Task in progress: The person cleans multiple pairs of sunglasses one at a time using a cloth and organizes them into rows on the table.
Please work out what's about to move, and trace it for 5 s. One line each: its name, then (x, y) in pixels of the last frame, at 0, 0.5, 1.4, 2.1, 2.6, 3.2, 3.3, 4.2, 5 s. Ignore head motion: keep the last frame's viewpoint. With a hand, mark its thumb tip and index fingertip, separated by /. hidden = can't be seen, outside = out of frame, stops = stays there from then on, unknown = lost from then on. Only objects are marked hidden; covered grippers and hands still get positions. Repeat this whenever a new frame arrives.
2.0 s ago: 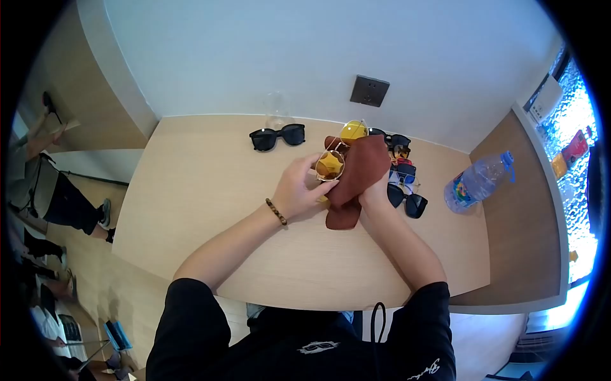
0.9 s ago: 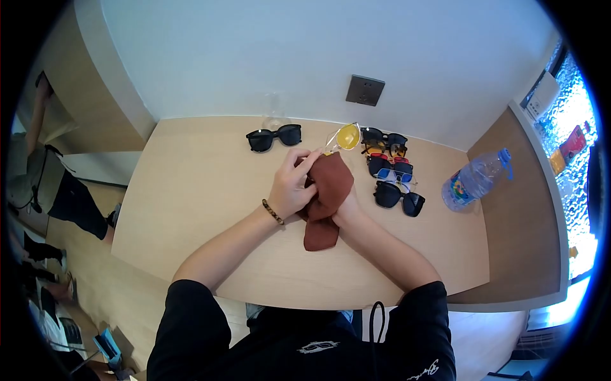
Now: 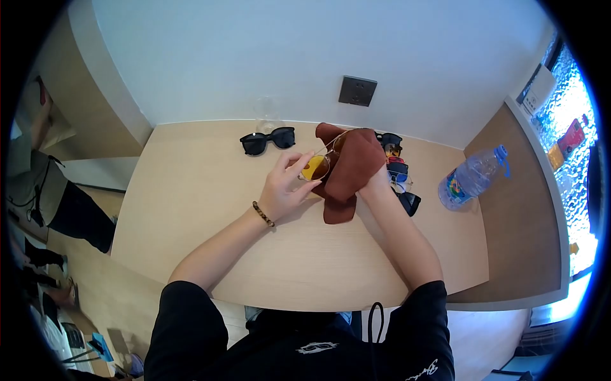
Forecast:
reddish-brown cleaning cloth: (348, 170) (350, 161) (317, 185) (342, 175) (341, 176) (332, 185) (333, 185) (311, 205) (314, 195)
yellow-lens wire-frame sunglasses: (327, 155) (324, 145) (286, 150) (277, 144) (320, 160) (292, 150) (288, 149) (283, 156) (293, 152)
left hand: (316, 182)/(313, 151) (301, 163)/(271, 129) (281, 153)/(295, 153) (268, 148)/(282, 146) (304, 168)/(312, 169) (279, 151)/(294, 158) (275, 149)/(290, 156) (274, 151)/(286, 155) (300, 161)/(299, 161)
right hand: (333, 152)/(338, 140) (334, 146)/(333, 141) (302, 180)/(303, 177) (319, 177)/(322, 165) (345, 141)/(341, 144) (329, 152)/(322, 155) (331, 153)/(324, 157) (295, 207)/(295, 200) (295, 184)/(300, 178)

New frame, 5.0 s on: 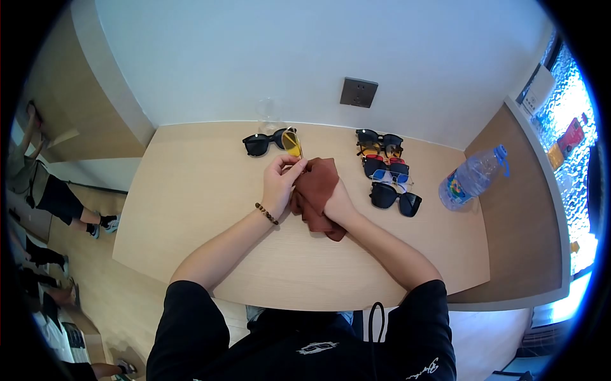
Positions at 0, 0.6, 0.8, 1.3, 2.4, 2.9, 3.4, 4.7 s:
reddish-brown cleaning cloth: (316, 195) (332, 191) (333, 193) (335, 187) (334, 188) (325, 174) (325, 176) (329, 193)
yellow-lens wire-frame sunglasses: (295, 152) (305, 162) (301, 171) (287, 159) (270, 151) stops
black plastic sunglasses: (396, 198) (396, 198) (396, 198) (396, 198) (396, 198) (396, 198) (402, 197) (303, 153)
left hand: (302, 162)/(300, 162) (299, 161)/(293, 136) (301, 181)/(309, 157) (277, 166)/(276, 149) (265, 158)/(258, 144) (388, 202)/(389, 186) (394, 196)/(394, 186) (280, 136)/(301, 138)
right hand: (297, 184)/(301, 179) (324, 168)/(323, 163) (320, 176)/(320, 170) (335, 165)/(331, 158) (332, 166)/(330, 161) (330, 156)/(320, 159) (332, 155)/(321, 152) (314, 173)/(311, 164)

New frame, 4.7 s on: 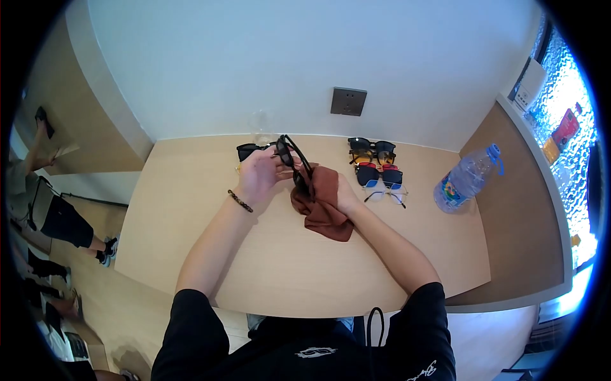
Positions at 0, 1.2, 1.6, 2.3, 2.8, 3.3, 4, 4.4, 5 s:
reddish-brown cleaning cloth: (323, 202) (326, 202) (321, 198) (314, 222) (326, 230) (317, 225) (317, 221) (323, 221) (332, 196)
black plastic sunglasses: (294, 164) (290, 179) (296, 170) (291, 189) (301, 195) (309, 204) (314, 207) (288, 179) (306, 163)
left hand: (271, 149)/(292, 150) (272, 157)/(274, 154) (273, 142)/(274, 141) (284, 150)/(289, 145) (293, 157)/(297, 153) (305, 170)/(310, 168) (309, 171)/(313, 169) (277, 147)/(281, 137) (286, 173)/(287, 159)
right hand: (307, 184)/(304, 174) (312, 182)/(304, 183) (325, 170)/(318, 165) (300, 203)/(295, 201) (301, 207)/(297, 208) (319, 204)/(308, 203) (308, 186)/(301, 191) (310, 195)/(311, 209) (337, 157)/(324, 165)

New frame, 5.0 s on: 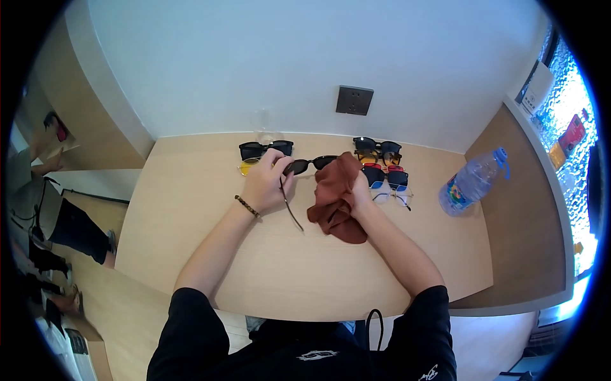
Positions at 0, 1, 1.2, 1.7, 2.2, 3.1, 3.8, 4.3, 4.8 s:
reddish-brown cleaning cloth: (337, 198) (333, 199) (323, 202) (321, 212) (312, 210) (324, 204) (309, 208) (319, 202) (337, 195)
black plastic sunglasses: (310, 164) (286, 159) (286, 159) (288, 155) (288, 155) (282, 166) (295, 159) (276, 148) (262, 149)
left hand: (290, 174)/(291, 160) (285, 170)/(287, 158) (283, 169)/(284, 158) (283, 172)/(284, 156) (280, 174)/(283, 155) (283, 158)/(284, 153) (295, 164)/(292, 148) (273, 144)/(273, 133) (255, 137)/(263, 133)
right hand: (343, 158)/(329, 165) (332, 169)/(323, 175) (322, 177)/(313, 181) (318, 188)/(308, 189) (311, 204)/(305, 195) (322, 203)/(315, 197) (307, 219)/(304, 211) (318, 207)/(306, 202) (338, 177)/(333, 169)

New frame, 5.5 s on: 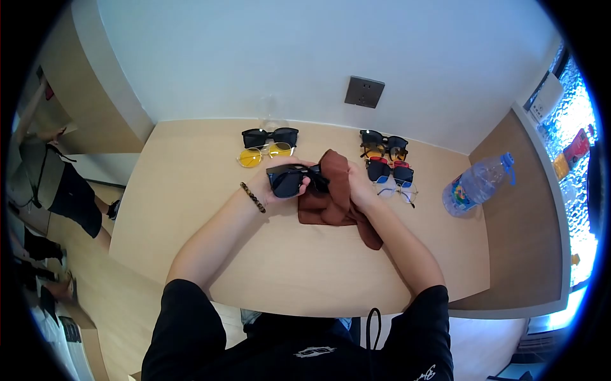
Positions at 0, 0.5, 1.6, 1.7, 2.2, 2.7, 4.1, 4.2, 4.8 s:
reddish-brown cleaning cloth: (333, 198) (337, 195) (344, 215) (342, 217) (342, 210) (336, 198) (338, 185) (343, 185) (333, 195)
black plastic sunglasses: (302, 177) (315, 162) (330, 184) (327, 189) (316, 181) (275, 156) (258, 169) stops
left hand: (301, 160)/(315, 166) (291, 133)/(314, 148) (320, 207)/(333, 171) (316, 195)/(332, 162) (305, 184)/(311, 158) (272, 166)/(257, 146) (323, 167)/(314, 146) (334, 179)/(324, 162) (309, 131)/(314, 142)
right hand: (329, 166)/(323, 166) (346, 156)/(337, 156) (334, 163)/(323, 160) (327, 170)/(317, 172) (327, 173)/(318, 179) (334, 162)/(322, 165) (358, 146)/(333, 148) (363, 145)/(334, 151) (333, 168)/(326, 164)

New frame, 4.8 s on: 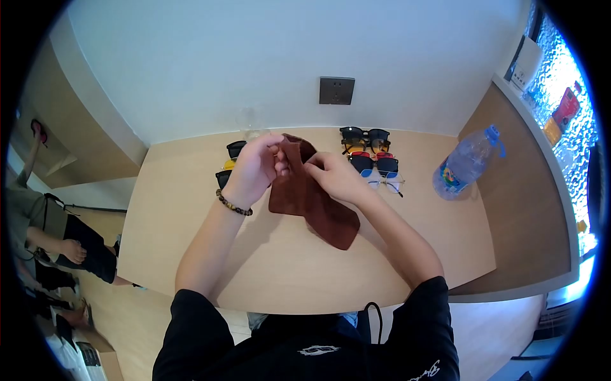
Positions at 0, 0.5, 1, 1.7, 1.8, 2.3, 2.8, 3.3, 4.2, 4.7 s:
reddish-brown cleaning cloth: (309, 194) (309, 183) (307, 195) (310, 189) (308, 189) (327, 204) (315, 198) (309, 191) (317, 187) (323, 197)
clear-lens wire-frame glasses: (384, 184) (384, 184) (384, 184) (387, 187) (386, 188) (375, 153) (315, 154) (288, 159) (292, 166) (301, 178)
left hand: (276, 137)/(282, 146) (370, 172)/(371, 183) (369, 182)/(365, 168) (382, 202)/(374, 181) (383, 202)/(373, 180) (373, 179)/(363, 154) (319, 162)/(308, 157) (296, 152)/(289, 149) (285, 166)/(289, 163) (293, 179)/(302, 164)
right hand: (308, 168)/(302, 166) (307, 186)/(297, 166) (296, 196)/(285, 177) (300, 197)/(294, 177) (300, 197)/(295, 178) (305, 187)/(306, 173) (283, 183)/(280, 175) (285, 190)/(287, 179) (290, 173)/(304, 167) (298, 216)/(296, 196)

